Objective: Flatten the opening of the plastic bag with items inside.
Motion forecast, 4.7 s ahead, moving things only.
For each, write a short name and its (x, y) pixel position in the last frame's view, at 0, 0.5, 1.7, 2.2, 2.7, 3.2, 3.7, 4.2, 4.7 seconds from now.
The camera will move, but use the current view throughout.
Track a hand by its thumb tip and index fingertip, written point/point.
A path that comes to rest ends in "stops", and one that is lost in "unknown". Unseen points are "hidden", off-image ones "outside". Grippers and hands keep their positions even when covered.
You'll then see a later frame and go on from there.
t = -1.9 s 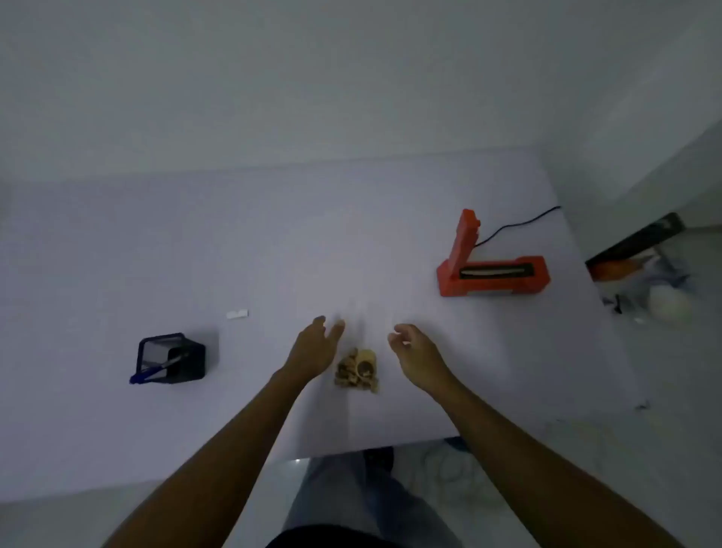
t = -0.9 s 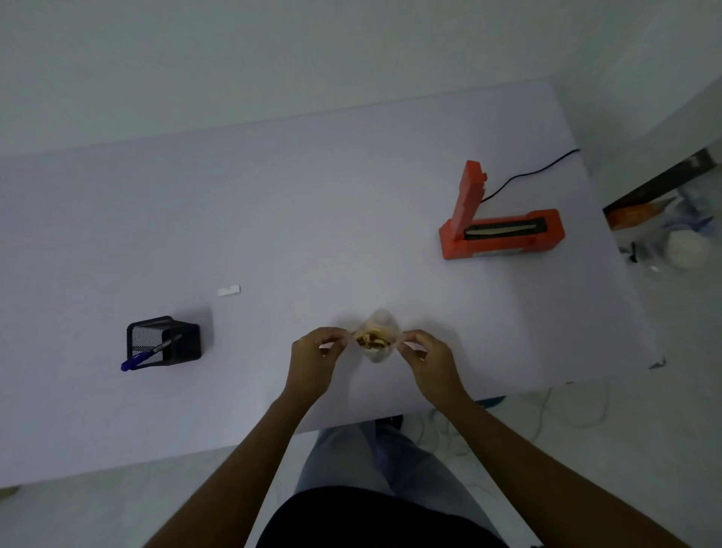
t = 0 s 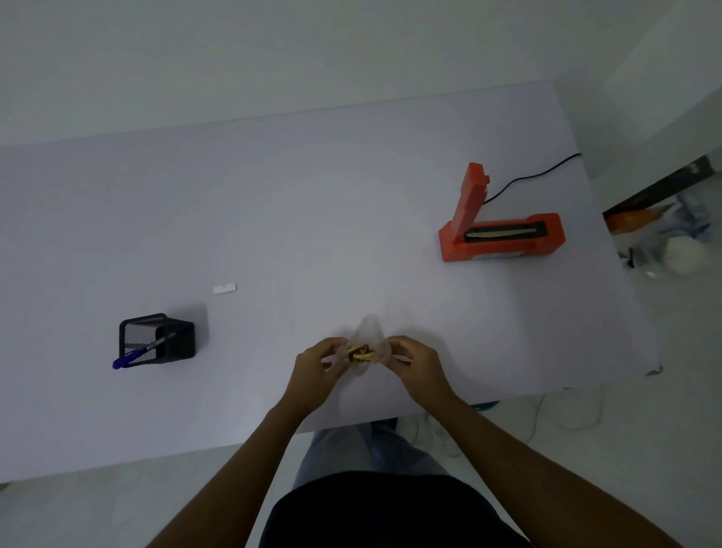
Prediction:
clear plastic bag with tan items: (364, 347) (356, 330) (358, 332) (359, 341) (359, 336) (357, 318) (357, 324) (354, 318) (356, 324)
left hand: (347, 358)/(348, 347) (335, 342)/(339, 341) (339, 329)/(330, 340) (343, 343)/(346, 339) (390, 373)/(375, 332) (390, 376)/(375, 333) (388, 384)/(373, 337) (385, 389)/(371, 340) (385, 389)/(373, 340)
right hand: (382, 357)/(383, 349) (381, 343)/(379, 342) (370, 339)/(380, 351) (369, 341)/(384, 357) (371, 301)/(358, 312) (381, 259)/(368, 270) (352, 277)/(338, 292) (374, 265)/(355, 276) (384, 285)/(366, 296)

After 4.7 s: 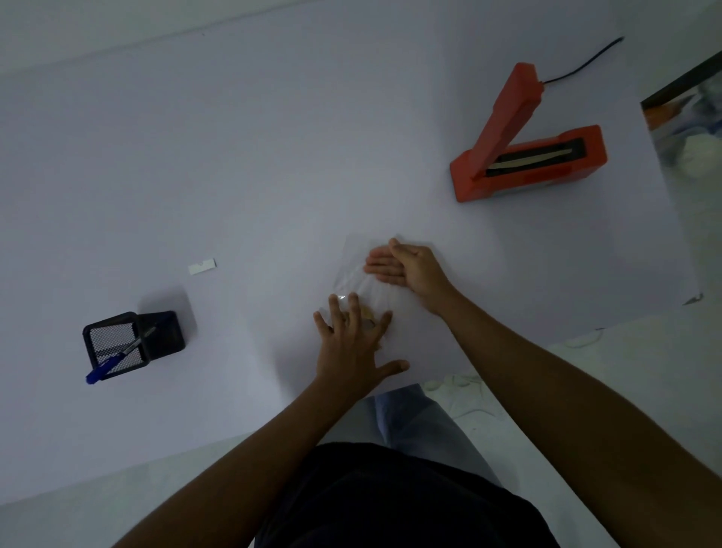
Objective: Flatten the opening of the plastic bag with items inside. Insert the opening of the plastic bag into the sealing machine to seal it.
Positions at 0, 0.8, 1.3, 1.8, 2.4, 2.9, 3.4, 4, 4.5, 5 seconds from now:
clear plastic bag with tan items: (364, 293) (374, 299) (371, 284) (364, 286) (369, 296) (373, 283) (363, 282) (363, 298) (408, 276) (537, 244)
left hand: (407, 362)/(385, 307) (411, 364)/(385, 307) (407, 368)/(388, 307) (407, 369)/(390, 304) (408, 369)/(391, 303) (405, 372)/(389, 306) (406, 373)/(390, 308) (364, 257)/(337, 240) (412, 229)/(415, 242) (527, 209)/(528, 217)
right hand: (392, 242)/(371, 257) (361, 246)/(339, 264) (380, 204)/(357, 219) (396, 252)/(372, 263) (362, 250)/(342, 269) (404, 194)/(385, 207) (374, 273)/(385, 254) (378, 263)/(378, 262) (433, 246)/(429, 247) (553, 202)/(544, 209)

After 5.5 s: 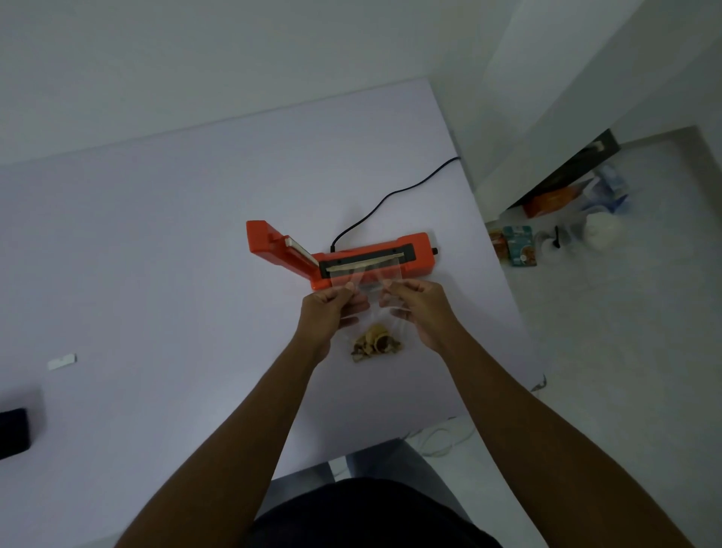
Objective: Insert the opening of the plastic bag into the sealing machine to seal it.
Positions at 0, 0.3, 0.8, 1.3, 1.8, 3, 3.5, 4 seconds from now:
clear plastic bag with tan items: (371, 316) (375, 313) (375, 314) (378, 313) (378, 312) (378, 323) (376, 329) (374, 334)
orange sealing machine: (363, 262) (363, 262) (363, 262) (363, 262) (363, 262) (363, 262) (376, 260) (344, 257)
right hand: (387, 285)/(383, 291) (388, 278)/(385, 285) (389, 280)/(386, 288) (394, 281)/(391, 291) (395, 278)/(393, 290) (349, 230)/(344, 212) (268, 267)/(251, 238) (298, 249)/(304, 222)

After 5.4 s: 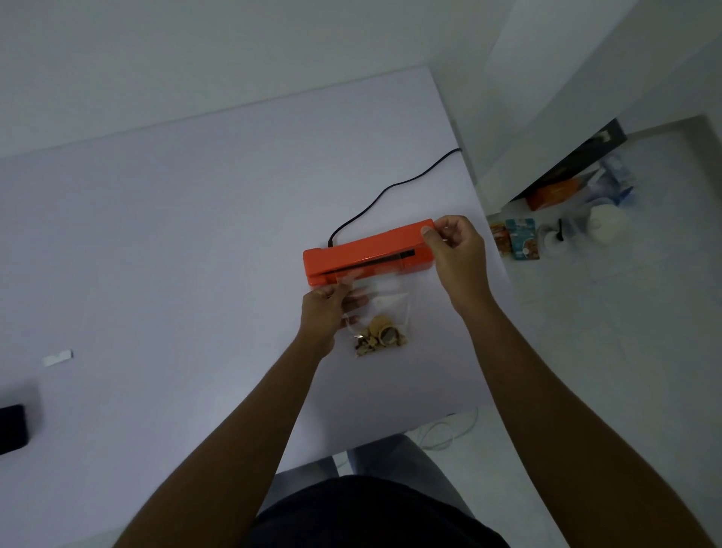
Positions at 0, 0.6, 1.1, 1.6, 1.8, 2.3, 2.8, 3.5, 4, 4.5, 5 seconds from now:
clear plastic bag with tan items: (377, 313) (376, 312) (376, 312) (376, 312) (375, 312) (375, 311) (376, 309) (375, 309) (368, 296) (378, 276) (370, 274)
orange sealing machine: (370, 252) (369, 256) (369, 257) (368, 256) (368, 256) (368, 256) (363, 247) (357, 255) (357, 256) (365, 256) (355, 255)
left hand: (347, 280)/(358, 287) (346, 281)/(357, 289) (346, 283)/(357, 290) (346, 285)/(356, 290) (345, 284)/(355, 291) (345, 286)/(354, 291) (345, 279)/(354, 286) (345, 284)/(354, 289) (333, 275)/(341, 274) (360, 244)/(363, 245) (349, 266)/(356, 269)
right hand: (427, 228)/(433, 228) (426, 234)/(431, 234) (422, 240)/(429, 245) (420, 240)/(426, 243) (420, 240)/(427, 244) (420, 240)/(426, 241) (412, 212)/(416, 212) (397, 221)/(386, 198) (415, 270)/(421, 229) (413, 276)/(423, 235) (440, 258)/(419, 259)

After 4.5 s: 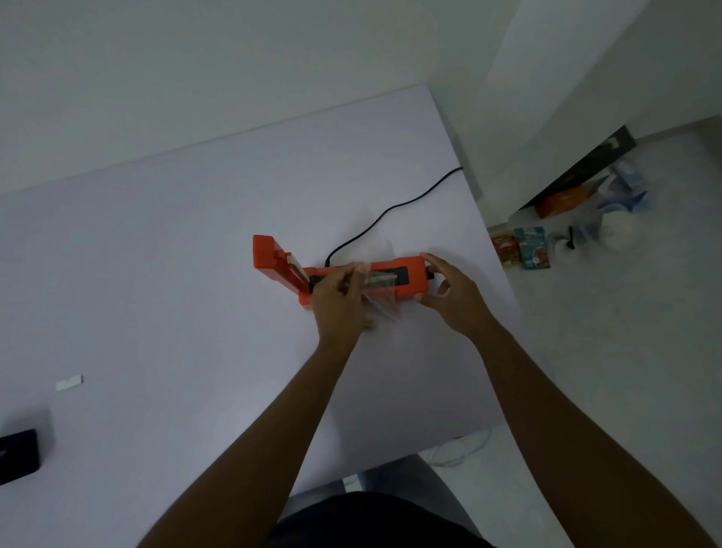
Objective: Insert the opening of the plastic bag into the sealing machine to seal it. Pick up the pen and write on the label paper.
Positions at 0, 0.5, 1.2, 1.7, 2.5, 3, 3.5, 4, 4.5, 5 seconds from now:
clear plastic bag with tan items: (378, 299) (370, 298) (265, 384) (172, 380) (211, 353) stops
black mesh pen holder: (16, 456) (16, 456) (16, 456) (16, 456) (16, 456) (16, 456) (16, 456) (3, 455) outside outside
left hand: (359, 268)/(362, 269) (348, 291)/(355, 293) (228, 356)/(241, 361) (125, 342)/(139, 347) (181, 384)/(180, 372) outside outside outside outside outside
right hand: (415, 297)/(424, 255) (440, 280)/(420, 281) (291, 349)/(284, 351) (197, 369)/(200, 361) (236, 370)/(247, 345) (107, 402)/(103, 398) outside outside outside outside

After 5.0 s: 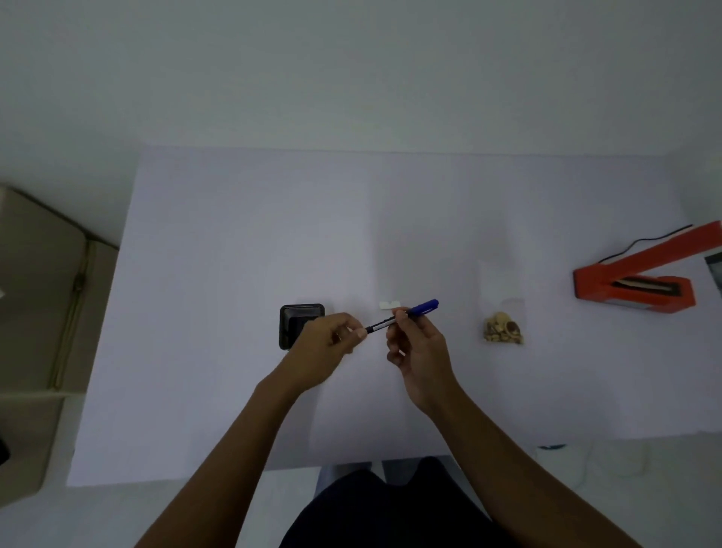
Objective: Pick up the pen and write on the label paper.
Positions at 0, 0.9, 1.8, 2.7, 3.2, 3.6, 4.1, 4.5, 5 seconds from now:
blue pen: (400, 318) (485, 311) (466, 312) (418, 319) (410, 325) (443, 327) (434, 326) stops
small white label paper: (389, 304) (389, 304) (392, 305) (401, 306) (407, 319) (411, 330) hidden hidden hidden
left hand: (363, 330)/(364, 334) (364, 337)/(359, 350) (389, 318)/(380, 306) (391, 316)/(391, 315) (392, 335)/(392, 333) (402, 332)/(401, 334) (406, 323)/(405, 332) (399, 327)/(401, 337) (396, 332)/(401, 340)
right hand: (398, 316)/(389, 317) (464, 299)/(455, 317) (444, 303)/(437, 321) (416, 318)/(405, 303) (419, 318)/(412, 309) (426, 304)/(428, 318) (420, 304)/(416, 328) (421, 310)/(423, 329) (419, 308)/(424, 325)

